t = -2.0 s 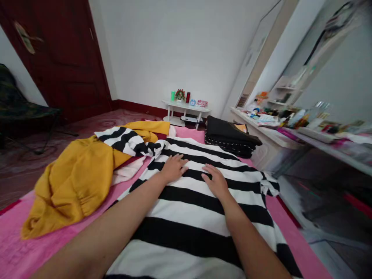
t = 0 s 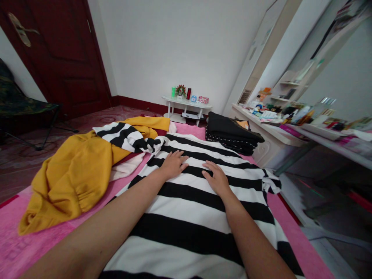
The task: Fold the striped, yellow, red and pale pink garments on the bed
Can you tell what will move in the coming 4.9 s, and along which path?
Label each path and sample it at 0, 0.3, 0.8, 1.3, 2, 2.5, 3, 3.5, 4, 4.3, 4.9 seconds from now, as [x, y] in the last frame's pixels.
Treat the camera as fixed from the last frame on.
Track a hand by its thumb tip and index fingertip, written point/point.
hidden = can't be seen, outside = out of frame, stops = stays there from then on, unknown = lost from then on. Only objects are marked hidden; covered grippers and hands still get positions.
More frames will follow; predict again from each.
right hand: [204, 171]/[202, 165] [204, 171]/[202, 165] [204, 171]/[202, 165] [210, 166]/[207, 161] [206, 170]/[202, 168] [209, 169]/[204, 168] [208, 170]/[203, 169] [207, 171]/[203, 169] stops

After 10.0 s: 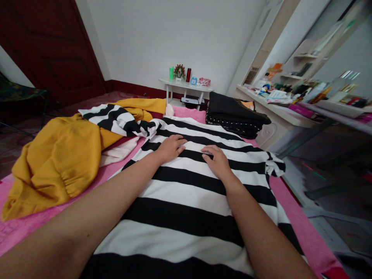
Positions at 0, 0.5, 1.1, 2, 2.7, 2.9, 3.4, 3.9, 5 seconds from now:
left hand: [185, 147]/[188, 141] [185, 147]/[188, 141] [191, 150]/[193, 141] [194, 134]/[190, 126] [182, 151]/[179, 145] unknown
right hand: [204, 155]/[201, 152] [205, 155]/[201, 152] [200, 154]/[199, 147] [212, 136]/[218, 133] [206, 149]/[213, 144] [206, 150]/[213, 145] [206, 150]/[213, 145] [208, 151]/[213, 146] [190, 145]/[192, 145]

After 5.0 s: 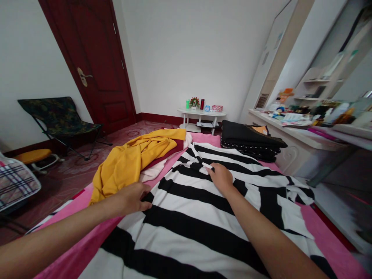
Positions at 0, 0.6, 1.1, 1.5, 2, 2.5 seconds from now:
black and white striped top: [206, 205] [231, 206] [233, 202] [230, 194] [234, 196] [231, 208]
left hand: [151, 204]/[144, 201] [206, 241]/[207, 235] [206, 171]/[206, 163] [212, 175]/[205, 170] [211, 174]/[212, 179] [210, 174]/[215, 173]
right hand: [208, 167]/[210, 168] [238, 158]/[238, 161] [238, 164]/[240, 162] [212, 150]/[215, 151] [217, 151]/[217, 149] [204, 156]/[203, 151]

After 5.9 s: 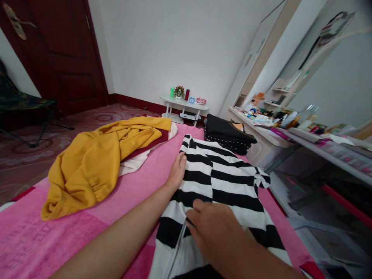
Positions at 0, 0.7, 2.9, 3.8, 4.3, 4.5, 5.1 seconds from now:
black and white striped top: [213, 194] [216, 189] [216, 193] [213, 207] [211, 208] [205, 205] [200, 193]
right hand: [191, 216]/[192, 220] [189, 187]/[189, 175] [278, 162]/[280, 164] [275, 250]/[271, 229] [264, 237]/[251, 206] [242, 236]/[238, 204] [206, 247]/[200, 220]

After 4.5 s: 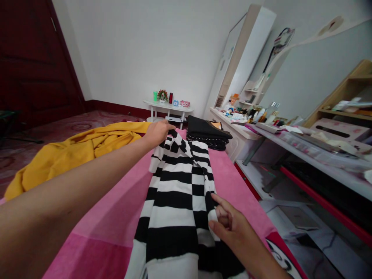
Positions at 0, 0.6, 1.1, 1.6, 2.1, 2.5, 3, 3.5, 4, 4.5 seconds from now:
black and white striped top: [181, 198] [178, 189] [181, 182] [183, 182] [179, 191] [176, 193] [176, 188] [176, 191] [180, 190] [180, 193]
left hand: [169, 129]/[175, 128] [148, 136]/[152, 137] [190, 169]/[189, 158] [189, 167]/[188, 157] [189, 171]/[187, 159] [184, 176]/[184, 164] [145, 150]/[146, 137] [158, 129]/[166, 127] [178, 214]/[190, 192] [184, 200]/[189, 203]
right hand: [209, 219]/[210, 193] [181, 236]/[178, 214] [195, 162]/[193, 162] [190, 151]/[193, 147] [193, 177]/[196, 167] [188, 209]/[172, 204] [186, 169]/[184, 162] [195, 162]/[193, 159] [198, 163]/[197, 157] [202, 198]/[202, 175]

